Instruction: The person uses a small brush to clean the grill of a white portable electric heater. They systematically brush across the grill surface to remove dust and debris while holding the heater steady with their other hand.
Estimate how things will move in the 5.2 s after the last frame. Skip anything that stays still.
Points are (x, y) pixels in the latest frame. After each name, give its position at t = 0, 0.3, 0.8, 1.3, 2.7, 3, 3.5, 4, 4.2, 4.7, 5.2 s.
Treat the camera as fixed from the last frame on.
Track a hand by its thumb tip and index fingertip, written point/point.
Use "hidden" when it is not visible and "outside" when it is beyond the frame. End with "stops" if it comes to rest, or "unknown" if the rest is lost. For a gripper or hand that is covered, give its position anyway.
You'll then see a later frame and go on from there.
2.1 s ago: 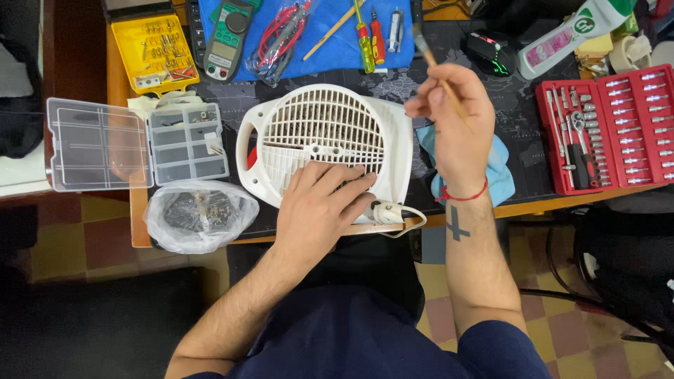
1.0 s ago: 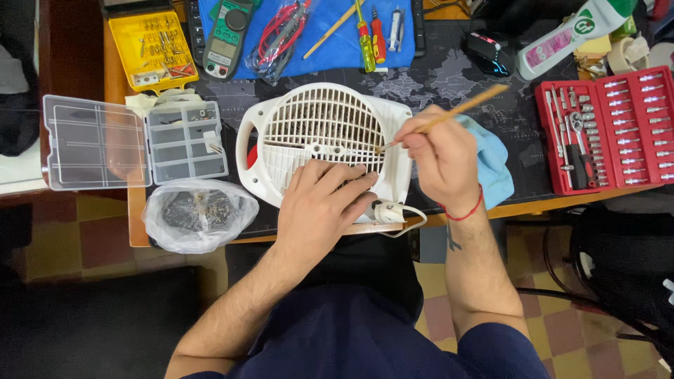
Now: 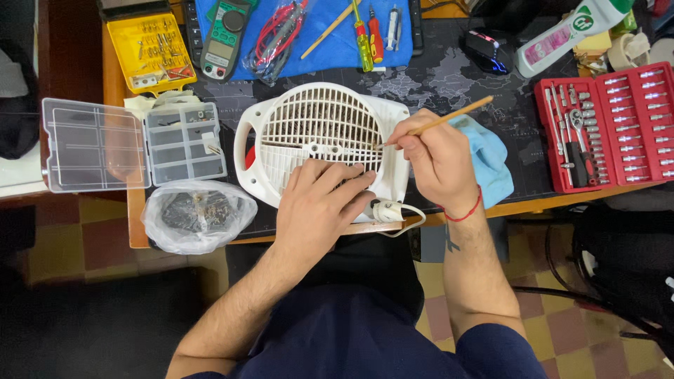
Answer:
thin wooden-handled paintbrush: (435, 123) (482, 116) (476, 114) (412, 133) (349, 150) (318, 171) (341, 162) (387, 137) (441, 113) (462, 79) (423, 102)
left hand: (369, 192)/(371, 180) (368, 191)/(371, 178) (369, 191)/(371, 181) (367, 191)/(371, 180) (279, 172)/(249, 138) (246, 187)/(250, 185) (184, 209)/(180, 215) (171, 205)/(170, 181) (213, 195)/(220, 176) (351, 187)/(355, 163) (365, 195)/(368, 167)
right hand: (404, 135)/(391, 140) (449, 122)/(424, 128) (434, 123)/(411, 131) (421, 121)/(388, 117) (357, 148)/(342, 151) (338, 162)/(321, 172) (347, 153)/(341, 161) (380, 127)/(376, 132) (428, 112)/(429, 112) (427, 98)/(440, 82) (399, 117)/(405, 108)

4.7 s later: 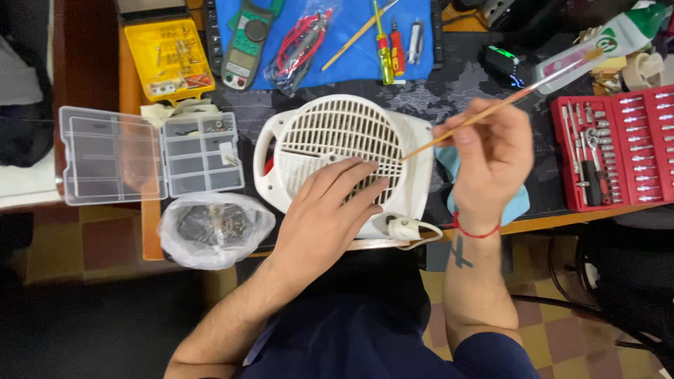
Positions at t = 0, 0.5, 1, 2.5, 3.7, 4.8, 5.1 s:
thin wooden-handled paintbrush: (499, 105) (457, 126) (506, 131) (506, 144) (496, 166) (497, 156) (498, 153)
left hand: (378, 208)/(384, 184) (391, 216)/(395, 187) stops
right hand: (462, 122)/(476, 107) (431, 140)/(438, 131) (469, 141)/(483, 132) (490, 139)/(468, 137) (477, 164)/(446, 167) (479, 157)/(449, 162) (485, 155)/(454, 160)

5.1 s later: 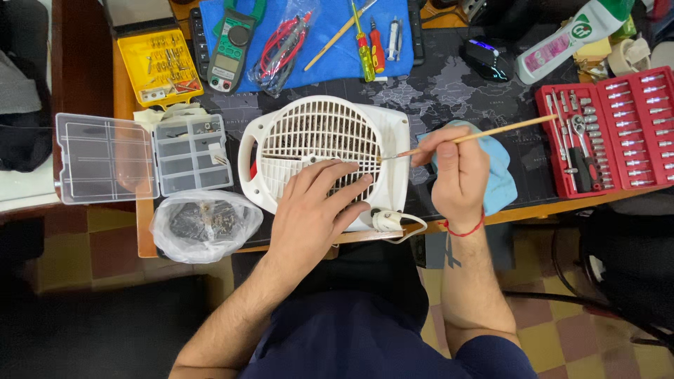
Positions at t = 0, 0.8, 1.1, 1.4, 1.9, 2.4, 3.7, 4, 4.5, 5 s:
thin wooden-handled paintbrush: (467, 138) (468, 140) (481, 137) (475, 136) (440, 134) (465, 144) (478, 154) (458, 151) (422, 175) (334, 196)
left hand: (365, 204)/(367, 180) (365, 204)/(367, 180) (365, 204)/(367, 180) (366, 203)/(367, 182) (366, 204)/(367, 181) (366, 204)/(368, 181) (366, 203)/(368, 179) (362, 193)/(364, 171) (314, 200)/(302, 165) (238, 214)/(239, 213)
right hand: (453, 140)/(426, 147) (451, 141)/(427, 150) (468, 137)/(437, 141) (452, 134)/(431, 140) (407, 138)/(399, 143) (439, 138)/(420, 139) (454, 149)/(429, 148) (456, 149)/(429, 146) (420, 176)/(392, 172) (323, 193)/(309, 194)

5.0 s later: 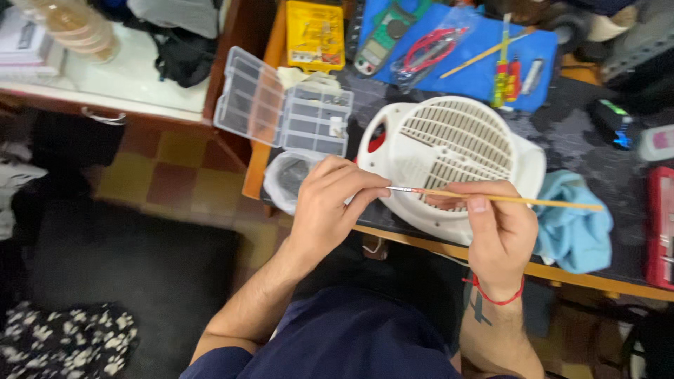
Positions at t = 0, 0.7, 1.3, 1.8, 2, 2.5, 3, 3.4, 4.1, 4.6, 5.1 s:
thin wooden-handled paintbrush: (490, 198) (494, 213) (602, 208) (636, 197) (632, 193) (638, 190) (597, 190) (589, 199) (612, 197) (574, 207) (631, 191)
left hand: (383, 184)/(388, 184) (313, 178)/(310, 178) (412, 196)/(428, 183) (483, 223)/(491, 203) (486, 224)/(492, 205) (488, 222)/(491, 206) (485, 226)/(490, 207) (484, 226)/(491, 208) (488, 221)/(492, 209) (489, 222)/(492, 209) (481, 217)/(489, 198)
right hand: (477, 192)/(453, 189) (483, 210)/(471, 197) (580, 190)/(569, 182) (601, 187)/(581, 184) (601, 188)/(577, 185) (602, 180)/(585, 177) (567, 181)/(547, 175) (555, 181)/(537, 177) (592, 184)/(572, 180) (544, 185)/(535, 182) (612, 186)/(587, 175)

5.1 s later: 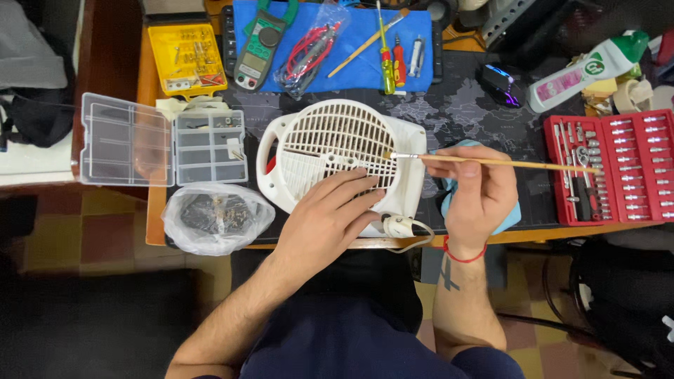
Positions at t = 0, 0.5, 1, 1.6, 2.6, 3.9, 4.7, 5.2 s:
thin wooden-handled paintbrush: (491, 162) (428, 159) (351, 190) (403, 180) (473, 165) (466, 170) (478, 169) (470, 166)
left hand: (379, 213)/(382, 194) (323, 201)/(304, 167) (229, 206)/(232, 205) (206, 213)/(207, 218) (298, 202)/(305, 180) (384, 211)/(391, 194) stops
right hand: (473, 162)/(456, 154) (417, 164)/(418, 156) (331, 194)/(340, 187) (383, 175)/(391, 170) (459, 159)/(468, 156) (441, 155)/(433, 152) (459, 157)/(449, 154) (449, 154)/(442, 152)

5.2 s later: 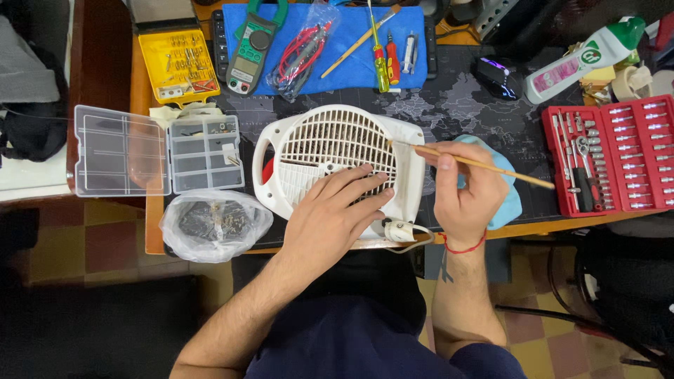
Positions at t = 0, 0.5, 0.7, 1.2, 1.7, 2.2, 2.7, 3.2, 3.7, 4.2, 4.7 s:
thin wooden-handled paintbrush: (470, 163) (474, 168) (468, 169) (470, 168) (468, 169) (473, 166) (467, 156) (415, 184) (392, 180) (419, 164) (478, 170)
left hand: (385, 213)/(391, 195) (385, 213)/(391, 195) (384, 214)/(391, 195) (384, 213)/(392, 195) (385, 214)/(391, 196) (385, 212)/(390, 194) (362, 191)/(359, 165) (325, 206)/(322, 198) (224, 216)/(219, 218) (211, 218)/(208, 201) (336, 221)/(344, 201)
right hand: (447, 152)/(440, 150) (455, 153)/(445, 152) (445, 157)/(437, 155) (452, 156)/(444, 155) (450, 156)/(441, 153) (455, 154)/(445, 152) (458, 155)/(445, 158) (402, 183)/(392, 181) (373, 181)/(370, 177) (412, 164)/(417, 154) (454, 163)/(450, 157)

